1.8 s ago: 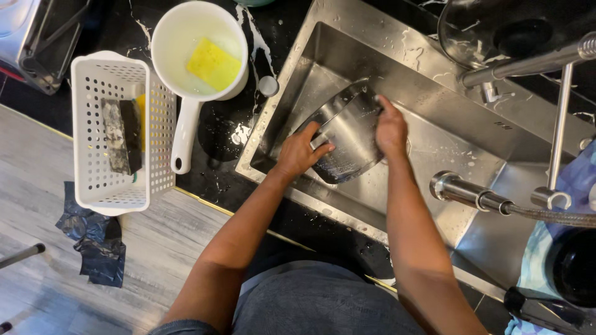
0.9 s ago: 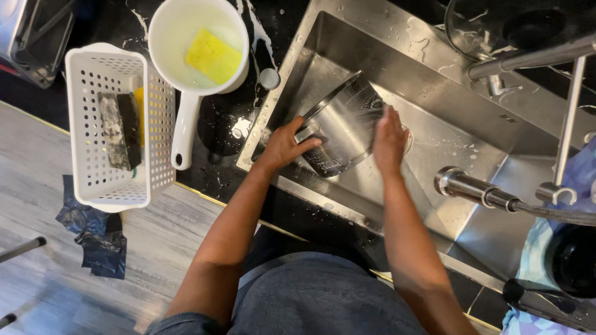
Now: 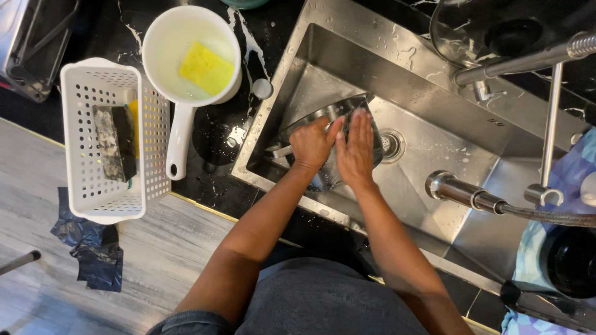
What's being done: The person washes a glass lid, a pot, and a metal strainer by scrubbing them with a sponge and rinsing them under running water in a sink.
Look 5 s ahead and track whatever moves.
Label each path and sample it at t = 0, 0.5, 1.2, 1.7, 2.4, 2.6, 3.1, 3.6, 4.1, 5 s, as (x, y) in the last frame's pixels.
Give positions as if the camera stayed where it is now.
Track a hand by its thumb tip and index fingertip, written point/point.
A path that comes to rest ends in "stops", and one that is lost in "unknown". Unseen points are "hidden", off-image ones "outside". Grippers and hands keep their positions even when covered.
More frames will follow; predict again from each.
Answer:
stainless steel pot: (331, 140) (329, 135) (347, 139) (347, 130) (344, 135) (343, 133) (340, 123) stops
dark scouring pad: hidden hidden (394, 140) hidden hidden hidden hidden hidden hidden (342, 124)
left hand: (342, 120)/(326, 132) (337, 110)/(322, 124) (297, 107)/(297, 124) (292, 111)/(296, 126) (295, 117)/(294, 128) (296, 114)/(299, 120) (303, 131)/(300, 101) (320, 161)/(308, 110) (321, 167)/(310, 110) (318, 168)/(313, 110)
right hand: (347, 128)/(364, 111) (343, 145)/(352, 124) (400, 133)/(398, 132) (325, 141)/(343, 114) (345, 106)/(353, 84) (351, 109)/(362, 87) (319, 128)/(322, 106) (339, 135)/(355, 112) (325, 144)/(333, 119) (324, 147)/(335, 123)

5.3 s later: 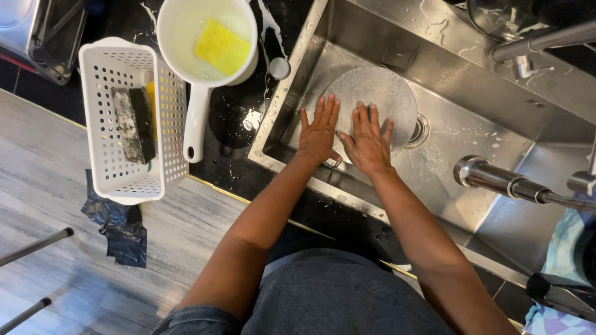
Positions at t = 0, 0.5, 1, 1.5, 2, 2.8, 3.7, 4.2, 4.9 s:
dark scouring pad: (367, 112) (366, 99) (400, 105) hidden hidden hidden hidden (368, 71) (363, 76)
left hand: (339, 161)/(336, 100) (337, 164)/(333, 101) (340, 164)/(334, 102) (339, 165)/(333, 104) (330, 113)/(313, 88) (337, 149)/(320, 103) (337, 150)/(323, 106) (332, 161)/(330, 114) (320, 145)/(328, 118)
right hand: (341, 136)/(356, 111) (353, 125)/(364, 101) (373, 126)/(395, 102) (365, 100)/(384, 75) (324, 116)/(333, 86) (329, 99)/(344, 77) (356, 91)/(364, 70) (346, 92)/(360, 71) (345, 94)/(357, 74)

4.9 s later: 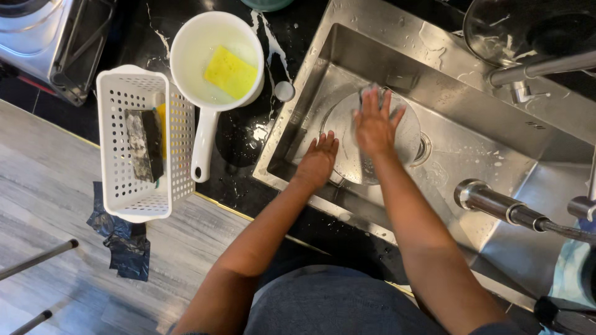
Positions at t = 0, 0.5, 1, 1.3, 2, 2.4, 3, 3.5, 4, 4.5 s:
dark scouring pad: (372, 94) (365, 178) (368, 177) (419, 128) (387, 139) (382, 127) (372, 170) (395, 179) (415, 188) (439, 197)
chrome faucet lever: (535, 95) (535, 95) (535, 95) (535, 95) (535, 95) (535, 95) (539, 110) (526, 121) stops
left hand: (328, 160)/(336, 133) (318, 150)/(325, 114) (347, 157)/(346, 127) (344, 158)/(345, 126) (340, 151)/(345, 127) (352, 151)/(355, 130) (363, 167)/(364, 148) (431, 184)/(432, 175) (408, 178)/(415, 173) (441, 172)/(446, 174)
right hand: (354, 112)/(367, 92) (358, 197)/(351, 174) (360, 197)/(361, 169) (388, 147)/(407, 125) (362, 158)/(383, 129) (355, 154)/(369, 127) (552, 98)/(555, 93) (482, 127)/(465, 128) (448, 151)/(443, 152) (461, 201)/(468, 190)

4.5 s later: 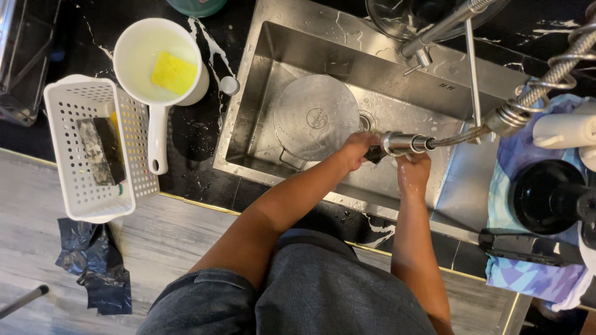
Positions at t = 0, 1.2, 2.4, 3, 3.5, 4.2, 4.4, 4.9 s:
dark scouring pad: (374, 154) (316, 155) hidden (70, 161) stops
yellow-green sponge: (174, 73) (174, 73) (180, 84) (181, 86) (230, 115) (256, 136) (246, 136) (282, 141)
faucet spray head with hose: (403, 143) (403, 143) (403, 143) (403, 143) (403, 143) (339, 117) (318, 123) (359, 160)
left hand: (376, 137)/(381, 138) (309, 149)/(315, 144) (95, 153)/(66, 140) (216, 153)/(216, 145) (219, 102)/(229, 100) (255, 131)/(251, 129) (247, 130)/(243, 126) (284, 135)/(280, 132)
right hand: (388, 149)/(392, 139) (385, 140)/(385, 133) (176, 76)/(164, 70) (185, 87)/(169, 65) (239, 121)/(232, 105) (321, 129)/(340, 108) (304, 132)/(319, 111) (368, 146)/(358, 140)

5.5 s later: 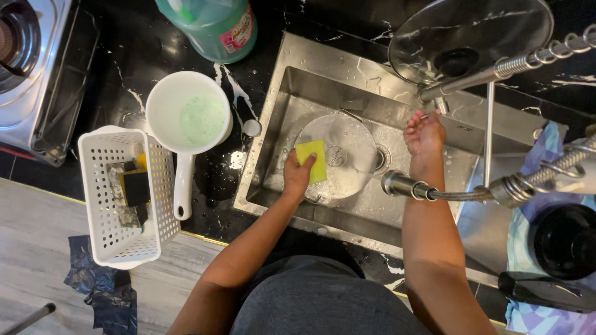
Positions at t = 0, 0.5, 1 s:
yellow-green sponge: (311, 161) (310, 155) (325, 157)
left hand: (314, 155)/(309, 152) (307, 147)/(307, 145) (280, 147)/(283, 143)
right hand: (440, 110)/(420, 114) (391, 125)/(380, 123) (316, 164)/(327, 143)

